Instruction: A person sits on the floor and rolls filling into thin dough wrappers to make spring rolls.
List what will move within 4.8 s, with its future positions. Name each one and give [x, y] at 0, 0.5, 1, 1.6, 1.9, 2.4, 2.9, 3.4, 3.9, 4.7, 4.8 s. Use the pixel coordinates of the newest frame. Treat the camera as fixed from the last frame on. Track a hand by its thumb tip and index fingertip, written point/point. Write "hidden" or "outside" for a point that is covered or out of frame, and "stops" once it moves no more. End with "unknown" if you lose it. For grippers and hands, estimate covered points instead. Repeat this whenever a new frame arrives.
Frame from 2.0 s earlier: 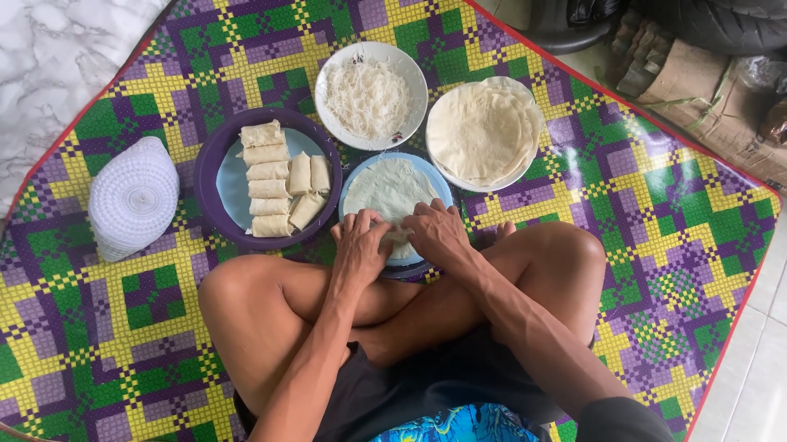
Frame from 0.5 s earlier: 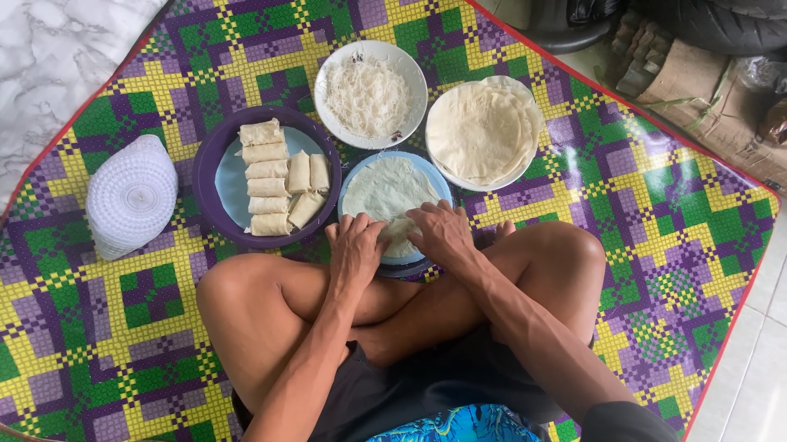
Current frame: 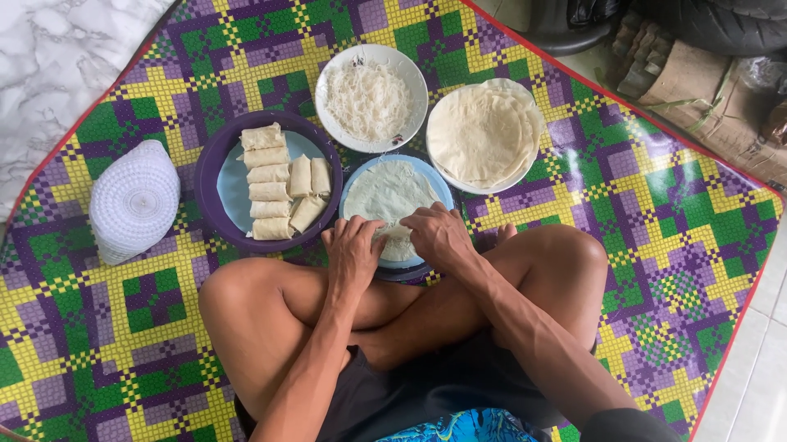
left hand: [390, 236]/[380, 226] [388, 239]/[380, 230] [379, 239]/[375, 235] [375, 230]/[375, 206] [372, 183]/[367, 169] [358, 138]/[360, 130] [362, 137]/[365, 130] [349, 182]/[357, 170] [370, 227]/[375, 219] [383, 237]/[379, 221] [391, 241]/[381, 222]
right hand: [415, 230]/[404, 228] [416, 232]/[410, 236] [413, 228]/[410, 226] [404, 220]/[398, 215] [400, 173]/[396, 169] [376, 145]/[381, 138] [377, 141]/[380, 147] [395, 166]/[396, 162] [412, 224]/[408, 220] [403, 238]/[399, 217] [406, 239]/[404, 224]

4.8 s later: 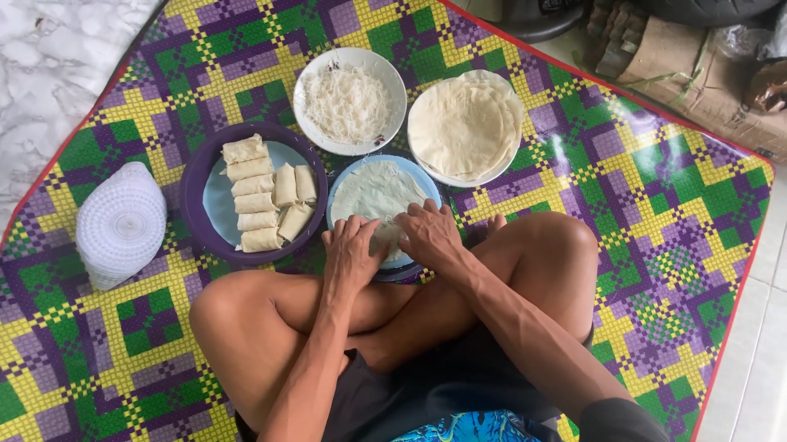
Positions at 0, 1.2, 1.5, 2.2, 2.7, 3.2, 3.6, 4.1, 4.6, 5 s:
left hand: [390, 244]/[379, 226] [370, 238]/[372, 218] [373, 234]/[371, 217] [373, 237]/[372, 220] [374, 239]/[373, 221] [373, 236]/[373, 220] [374, 232]/[368, 214] [369, 232]/[368, 209] [379, 226]/[376, 202] [354, 187]/[355, 167]
right hand: [405, 241]/[403, 226] [394, 229]/[386, 229] [390, 237]/[392, 234] [421, 224]/[409, 218] [414, 226]/[402, 218] [413, 229]/[398, 217] [412, 227]/[401, 209] [429, 201]/[424, 186] [431, 181]/[425, 167] [400, 173]/[397, 160]

